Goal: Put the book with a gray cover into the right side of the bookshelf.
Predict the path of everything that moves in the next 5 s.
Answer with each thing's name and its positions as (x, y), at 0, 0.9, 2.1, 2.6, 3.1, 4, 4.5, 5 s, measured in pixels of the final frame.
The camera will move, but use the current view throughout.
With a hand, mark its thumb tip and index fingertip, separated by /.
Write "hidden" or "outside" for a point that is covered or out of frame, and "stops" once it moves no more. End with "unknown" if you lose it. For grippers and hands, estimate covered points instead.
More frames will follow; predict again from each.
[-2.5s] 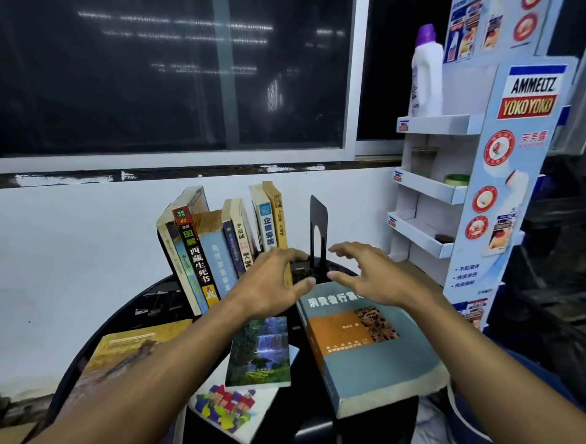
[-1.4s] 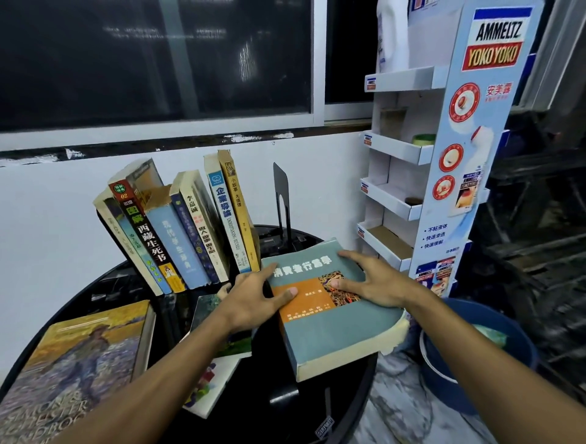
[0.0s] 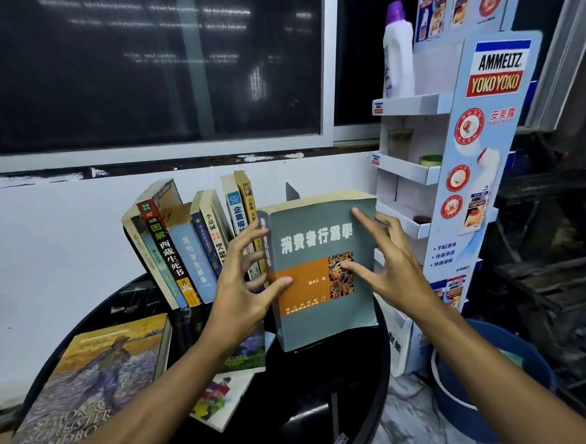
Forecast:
thick gray book with orange band: (320, 273) (335, 298) (291, 249) (275, 236) (268, 223) (271, 235) stops
left hand: (290, 282)/(272, 231) (342, 327)/(323, 257) (248, 212)/(238, 169) (255, 213)/(248, 169) (254, 213)/(248, 169) (255, 214)/(248, 170) stops
right hand: (344, 265)/(357, 207) (318, 257)/(338, 207) (291, 193)/(296, 160) (271, 188)/(277, 162) (260, 181)/(268, 153) (259, 199)/(268, 174) (266, 220)/(261, 181) (262, 216)/(259, 180)

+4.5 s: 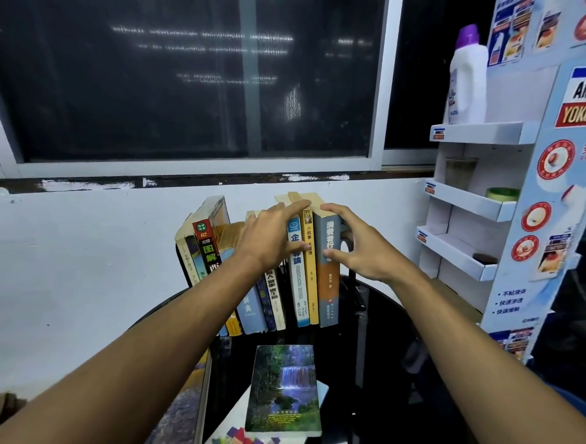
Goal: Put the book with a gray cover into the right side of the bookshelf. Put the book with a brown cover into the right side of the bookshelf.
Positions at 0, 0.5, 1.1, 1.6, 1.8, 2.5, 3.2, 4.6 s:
brown and gold hardcover handbook: (185, 407) (185, 407) (185, 407) (185, 407) (185, 407) (198, 401) (195, 388) (169, 339)
left hand: (311, 243)/(306, 196) (312, 244)/(305, 197) (303, 245)/(297, 194) (223, 298)/(220, 256) (181, 345)/(187, 305) (117, 414)/(127, 369) (97, 422)/(106, 354) outside
right hand: (324, 250)/(323, 207) (319, 245)/(320, 206) (314, 251)/(322, 203) (237, 312)/(243, 266) (201, 356)/(212, 305) (154, 413)/(183, 355) (138, 407)/(177, 326) (49, 422)/(73, 307)

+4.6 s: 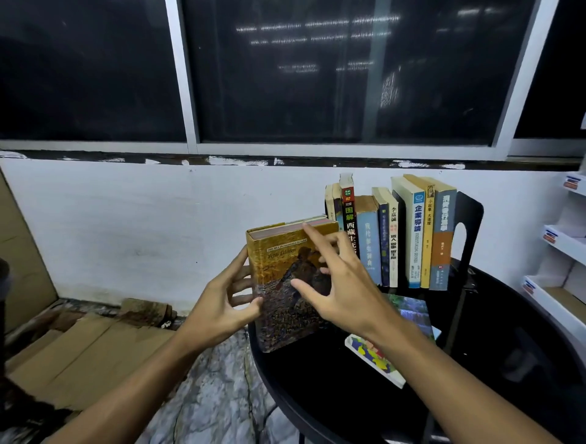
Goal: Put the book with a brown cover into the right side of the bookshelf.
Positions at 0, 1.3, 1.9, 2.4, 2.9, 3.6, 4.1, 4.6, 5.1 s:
brown and gold hardcover handbook: (288, 284) (333, 290) (409, 263) (483, 263) (487, 265) (469, 246) (459, 243) (467, 228) (476, 169)
left hand: (264, 297)/(254, 240) (355, 318)/(321, 252) (381, 238)/(383, 195) (434, 215)/(434, 166) (443, 215)/(452, 179) (434, 212)/(449, 179) stops
right hand: (294, 279)/(306, 221) (328, 260)/(330, 218) (428, 211)/(430, 173) (510, 208)/(511, 170) (513, 209)/(512, 179) (484, 200)/(490, 173) (467, 200)/(474, 175) (478, 181)/(484, 159) (492, 121)/(501, 102)

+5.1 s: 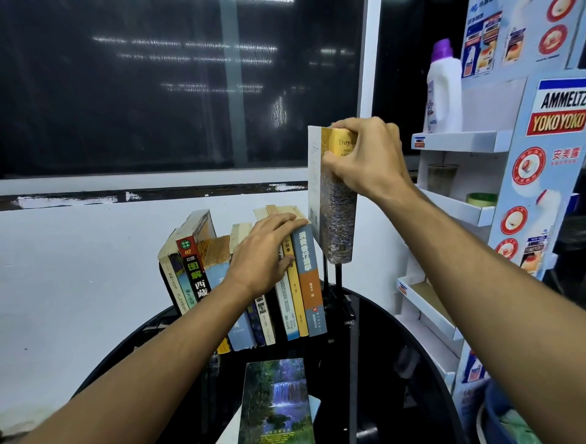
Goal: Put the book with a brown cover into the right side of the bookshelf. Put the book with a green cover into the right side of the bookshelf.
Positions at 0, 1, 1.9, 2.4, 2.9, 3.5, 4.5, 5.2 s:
brown and gold hardcover handbook: (334, 195) (326, 240) (331, 277) (334, 282) (334, 281) (334, 280) (322, 283) (322, 283)
left hand: (294, 254)/(303, 213) (292, 255)/(300, 215) (300, 253)/(301, 215) (303, 253)/(304, 217) (306, 250)/(306, 220) (308, 250)/(309, 220) (293, 310)/(292, 276) (272, 412)/(260, 365)
right hand: (325, 150)/(332, 129) (315, 200)/(320, 172) (315, 244)/(319, 215) (320, 261)/(317, 223) (319, 258)/(318, 223) (327, 247)/(319, 222) (304, 312)/(299, 283) (285, 391)/(293, 347)

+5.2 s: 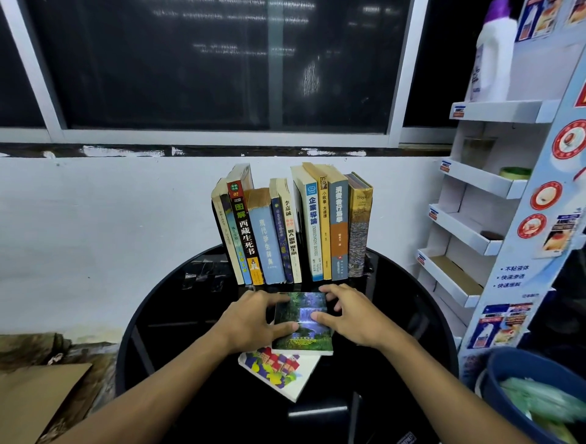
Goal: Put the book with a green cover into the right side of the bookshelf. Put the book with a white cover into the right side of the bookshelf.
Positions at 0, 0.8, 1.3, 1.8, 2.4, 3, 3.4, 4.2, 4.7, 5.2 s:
small green waterfall book: (302, 322) (312, 267) (309, 242) (302, 240) (300, 246) (300, 248) (297, 254) stops
small white book with colorful houses: (278, 366) (278, 366) (278, 366) (278, 366) (278, 366) (278, 366) (278, 366) (288, 357) (292, 351) (292, 342)
left hand: (299, 324)/(290, 294) (288, 238)/(289, 201) (294, 220)/(292, 181) (287, 220)/(289, 183) (286, 218)/(289, 179) (286, 218)/(289, 179) (291, 222)/(292, 187) (295, 346)/(292, 305) (296, 350)/(279, 307) (298, 337)/(280, 296)
right hand: (310, 313)/(318, 283) (322, 255)/(327, 225) (310, 237)/(313, 208) (299, 241)/(303, 217) (293, 255)/(296, 232) (301, 253)/(295, 226) (309, 256)/(310, 228) (303, 346)/(330, 312) (304, 332)/(325, 310) (311, 312)/(326, 294)

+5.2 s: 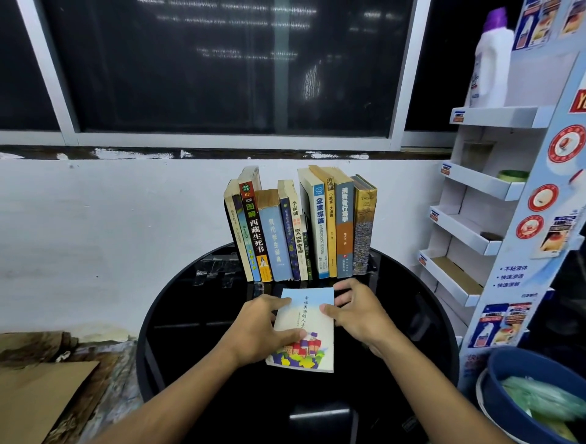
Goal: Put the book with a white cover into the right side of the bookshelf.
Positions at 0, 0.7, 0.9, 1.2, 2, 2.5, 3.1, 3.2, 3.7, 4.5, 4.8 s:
small white book with colorful houses: (304, 330) (313, 279) (317, 263) (321, 245) (311, 213) (303, 213) (309, 193) (308, 191) (310, 218) (309, 240) (310, 241)
left hand: (307, 329)/(288, 291) (313, 278)/(305, 231) (299, 234)/(297, 193) (300, 218)/(298, 180) (292, 224)/(289, 183) (289, 223)/(284, 183) (291, 221)/(284, 181) (291, 221)/(284, 181) (290, 223)/(284, 183) (292, 222)/(288, 182) (294, 222)/(290, 182)
right hand: (319, 306)/(333, 289) (316, 255)/(323, 226) (317, 241)/(322, 210) (321, 224)/(324, 192) (312, 202)/(314, 175) (304, 196)/(307, 165) (309, 178)/(309, 151) (307, 178)/(307, 151) (305, 207)/(307, 188) (311, 234)/(307, 216) (312, 234)/(308, 215)

